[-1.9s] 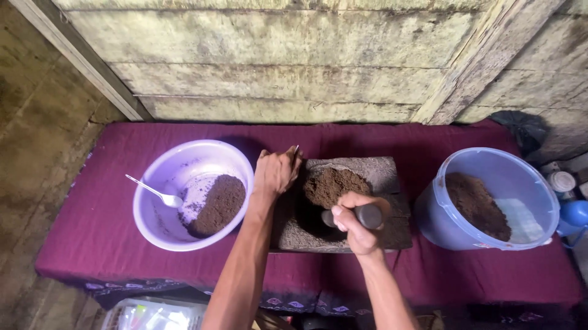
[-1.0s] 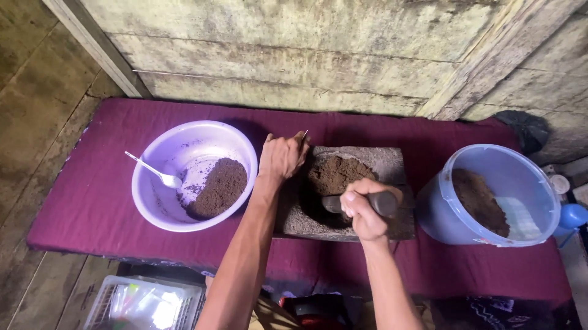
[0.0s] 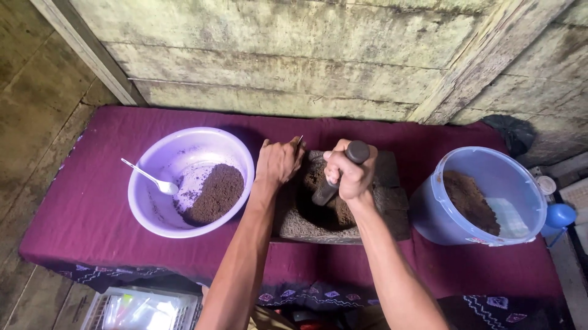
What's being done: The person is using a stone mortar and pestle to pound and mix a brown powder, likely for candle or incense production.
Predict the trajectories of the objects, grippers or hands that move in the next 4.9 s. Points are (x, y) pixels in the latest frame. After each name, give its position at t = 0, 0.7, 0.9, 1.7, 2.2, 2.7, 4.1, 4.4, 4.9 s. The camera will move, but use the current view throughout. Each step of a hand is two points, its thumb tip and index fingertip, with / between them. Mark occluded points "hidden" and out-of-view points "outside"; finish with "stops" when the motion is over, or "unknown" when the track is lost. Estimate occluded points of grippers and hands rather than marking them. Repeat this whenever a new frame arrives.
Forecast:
dark pestle: (336, 176) (352, 149) (349, 164) (365, 156) (376, 145) (376, 150) (381, 156) (376, 160) (371, 164)
right hand: (326, 155)/(334, 173) (353, 117)/(357, 135) (346, 133)/(350, 150) (362, 124)/(369, 141) (380, 109)/(386, 128) (381, 116)/(387, 130) (380, 125)/(386, 142) (379, 130)/(386, 147) (361, 135)/(368, 152)

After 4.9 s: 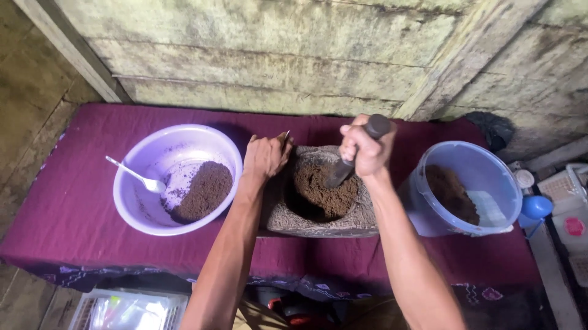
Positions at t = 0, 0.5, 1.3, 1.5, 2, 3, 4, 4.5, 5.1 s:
dark pestle: (355, 156) (368, 155) (368, 164) (380, 160) (374, 170) (378, 182) (370, 192) (356, 195) (352, 198)
right hand: (344, 128)/(351, 144) (365, 127)/(373, 144) (361, 138)/(368, 157) (378, 132)/(385, 153) (368, 140)/(372, 161) (372, 153)/(378, 174) (366, 165)/(371, 186) (349, 173)/(355, 193) (348, 178)/(354, 199)

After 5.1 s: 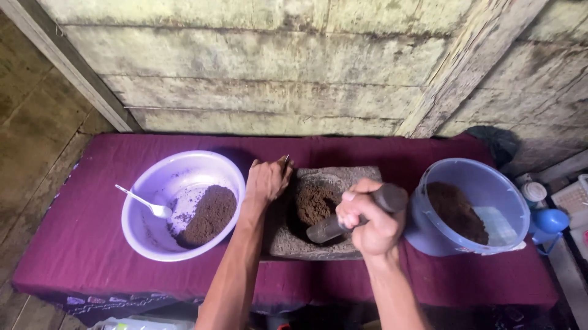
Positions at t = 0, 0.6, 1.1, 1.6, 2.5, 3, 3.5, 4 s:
dark pestle: (351, 217) (354, 209) (347, 207) (352, 202) (339, 200) (358, 198) (361, 196) (360, 201)
right hand: (346, 198)/(353, 218) (350, 190)/(357, 208) (340, 193)/(345, 212) (343, 187)/(346, 207) (335, 180)/(337, 197) (349, 183)/(356, 202) (359, 180)/(365, 200) (359, 183)/(365, 203)

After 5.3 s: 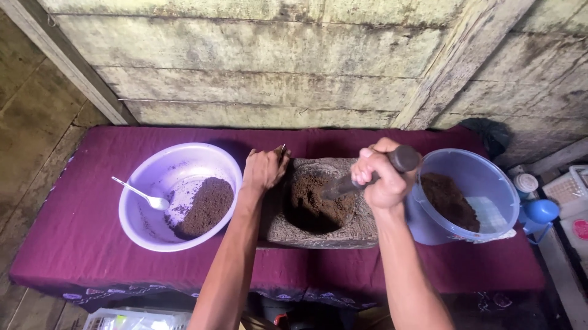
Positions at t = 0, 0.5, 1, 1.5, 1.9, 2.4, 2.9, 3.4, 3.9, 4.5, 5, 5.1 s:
dark pestle: (365, 177) (356, 178) (359, 188) (399, 200) (405, 201) (404, 203) (410, 206) (415, 204) (418, 207) (417, 212) (424, 217) (429, 217)
metal spoon: (283, 150) (280, 152) (283, 170) (288, 192) (292, 214) (301, 222) (296, 222) (307, 219) (306, 223) (308, 219) (304, 221) (298, 217)
left hand: (287, 158)/(283, 153) (287, 152)/(282, 153) (282, 183)/(289, 179) (288, 211)/(295, 224) (284, 236)/(296, 216) (288, 246)/(304, 227) (289, 240)/(299, 224) (303, 238)/(311, 225) (302, 240)/(312, 223) (308, 232)/(312, 220) (300, 229)/(306, 222) (287, 229)/(295, 226)
right hand: (363, 152)/(368, 172) (346, 158)/(351, 179) (356, 168)/(356, 188) (449, 190)/(445, 204) (478, 190)/(469, 204) (474, 195)/(466, 208) (483, 201)/(474, 214) (487, 197)/(478, 211) (496, 203)/(486, 215) (492, 207)/(481, 220) (511, 216)/(495, 229) (518, 218)/(501, 229)

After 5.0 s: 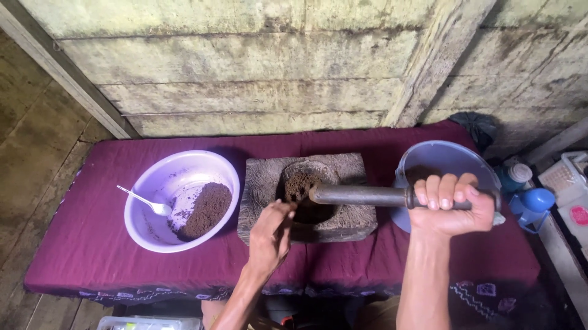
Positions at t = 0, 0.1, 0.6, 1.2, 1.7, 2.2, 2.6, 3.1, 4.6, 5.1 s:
dark pestle: (397, 197) (401, 196) (398, 201) (393, 201) (389, 202) (385, 196) (391, 193) (389, 197) (340, 184) (335, 188)
metal spoon: (292, 211) (287, 207) (287, 213) (295, 220) (288, 222) (292, 212) (291, 215) (295, 203) (281, 185) (282, 185)
left hand: (288, 218)/(295, 211) (277, 218)/(285, 216) (283, 226)/(291, 215) (290, 238)/(298, 223) (283, 238)/(292, 223) (290, 234)/(292, 221) (288, 231)/(291, 221) (292, 219)/(297, 208) (277, 170)/(273, 178) (275, 170)/(273, 177)
right hand: (470, 190)/(458, 202) (476, 191)/(462, 202) (468, 196)/(456, 206) (453, 195)/(445, 204) (447, 198)/(441, 207) (449, 185)/(439, 198) (454, 179)/(448, 192) (450, 188)/(444, 200) (337, 169)/(337, 181) (373, 175)/(335, 177)

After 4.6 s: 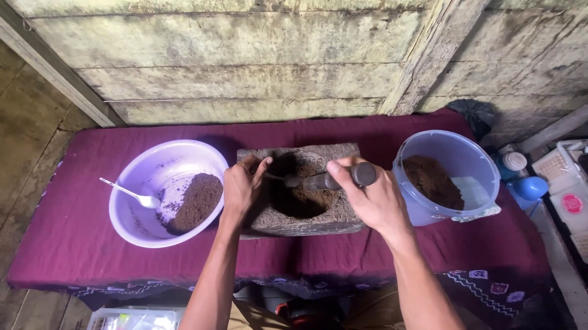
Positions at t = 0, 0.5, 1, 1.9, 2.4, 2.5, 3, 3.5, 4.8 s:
dark pestle: (335, 179) (331, 184) (325, 213) (380, 230) (406, 227) (402, 227) (383, 217) (374, 209) (369, 226)
left hand: (269, 162)/(265, 171) (267, 162)/(265, 170) (268, 160)/(262, 169) (336, 236)/(336, 230) (367, 254)/(366, 254) (370, 255)/(367, 255) (370, 261)/(368, 262) (365, 261)/(361, 262) (333, 256)/(331, 262)
right hand: (333, 163)/(333, 175) (370, 169)/(330, 171) (327, 232)/(328, 225) (384, 294)/(385, 287) (403, 288)/(412, 287) (401, 288)/(412, 288) (379, 263)/(388, 264) (369, 247)/(377, 248) (364, 241)/(382, 228)

